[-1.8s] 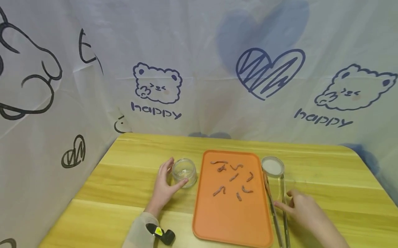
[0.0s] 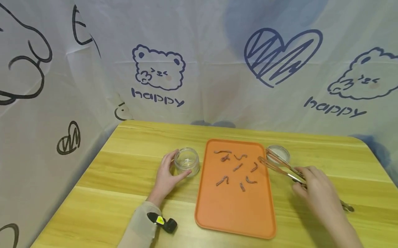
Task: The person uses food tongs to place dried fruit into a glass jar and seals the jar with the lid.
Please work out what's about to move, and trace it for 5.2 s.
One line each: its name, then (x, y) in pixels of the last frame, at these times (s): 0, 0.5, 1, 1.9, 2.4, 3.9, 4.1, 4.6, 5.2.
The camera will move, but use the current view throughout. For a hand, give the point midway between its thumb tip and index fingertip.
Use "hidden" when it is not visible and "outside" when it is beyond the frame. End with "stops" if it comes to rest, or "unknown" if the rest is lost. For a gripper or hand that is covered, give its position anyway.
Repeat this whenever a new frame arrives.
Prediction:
metal food tongs: (300, 179) (283, 164) (281, 165) (282, 167) (281, 166) (227, 159) (225, 160) (225, 161) (246, 155)
wavy dried fruit strip: (240, 158) (240, 158) (240, 158) (240, 154) (241, 154) (187, 158) (187, 159) (190, 161) (195, 156)
right hand: (288, 173) (270, 161) (269, 161) (268, 163) (268, 162) (218, 157) (216, 159) (217, 159) (235, 152)

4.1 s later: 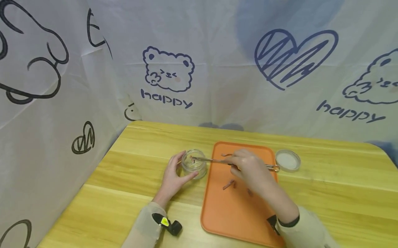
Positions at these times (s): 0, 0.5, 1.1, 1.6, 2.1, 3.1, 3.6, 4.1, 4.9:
metal food tongs: (233, 163) (233, 164) (254, 159) (247, 160) (249, 163) (245, 163) (240, 162) (249, 157) (273, 162)
wavy dried fruit strip: (194, 161) (197, 163) (203, 158) (203, 158) (203, 158) (203, 158) hidden hidden hidden
right hand: (224, 162) (224, 162) (243, 155) (235, 157) (237, 161) (234, 160) (228, 160) (239, 155) (259, 160)

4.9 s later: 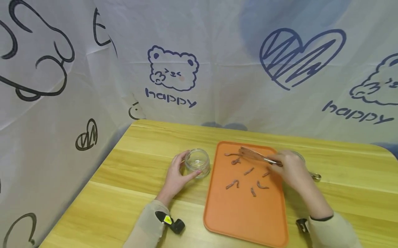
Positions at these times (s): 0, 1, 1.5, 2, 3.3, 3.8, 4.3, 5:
metal food tongs: (277, 163) (277, 166) (277, 165) (277, 165) (255, 159) (243, 160) (243, 160) (251, 161)
long dried fruit strip: (233, 154) (235, 153) (234, 152) (234, 152) (205, 146) (195, 150) (195, 155) (198, 162)
right hand: (262, 160) (263, 162) (263, 162) (262, 161) (244, 157) (231, 160) (230, 161) (238, 158)

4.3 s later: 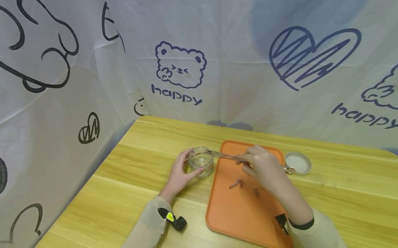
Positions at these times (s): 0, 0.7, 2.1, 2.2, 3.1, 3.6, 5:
metal food tongs: (249, 161) (257, 161) (281, 169) (281, 169) (282, 165) (277, 160) (242, 161)
long dried fruit strip: (200, 153) (202, 161) hidden hidden hidden hidden hidden
knotted dried fruit strip: (239, 163) (239, 163) (239, 163) (239, 163) (237, 155) (230, 150) (200, 157)
right hand: (235, 160) (244, 158) (267, 165) (267, 165) (269, 161) (265, 157) (231, 160)

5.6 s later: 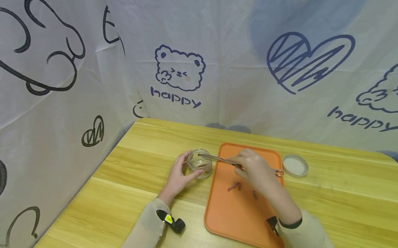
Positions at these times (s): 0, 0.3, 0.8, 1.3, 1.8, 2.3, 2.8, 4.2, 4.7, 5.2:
metal food tongs: (239, 164) (245, 165) (279, 169) (315, 181) (317, 184) (315, 183) (314, 183) (254, 159) (236, 159) (233, 162)
bent dried fruit strip: (269, 176) (269, 176) (269, 176) (269, 176) (269, 176) (273, 178) (273, 178) (216, 153) (203, 156) (201, 160)
right hand: (229, 162) (235, 161) (266, 165) (297, 175) (299, 179) (296, 179) (296, 179) (240, 155) (225, 157) (223, 161)

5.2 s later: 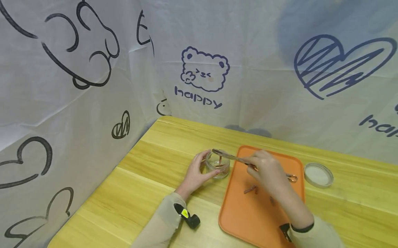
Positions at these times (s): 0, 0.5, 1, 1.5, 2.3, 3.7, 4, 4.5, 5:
metal food tongs: (252, 164) (252, 166) (259, 165) (291, 176) (325, 186) (319, 181) (310, 174) (281, 163) (263, 164)
straight dried fruit strip: (270, 179) (270, 179) (270, 179) (270, 179) (270, 179) (265, 165) (256, 158) (230, 152) (218, 160)
right hand: (242, 162) (241, 162) (248, 162) (278, 172) (307, 181) (302, 177) (294, 170) (268, 161) (252, 162)

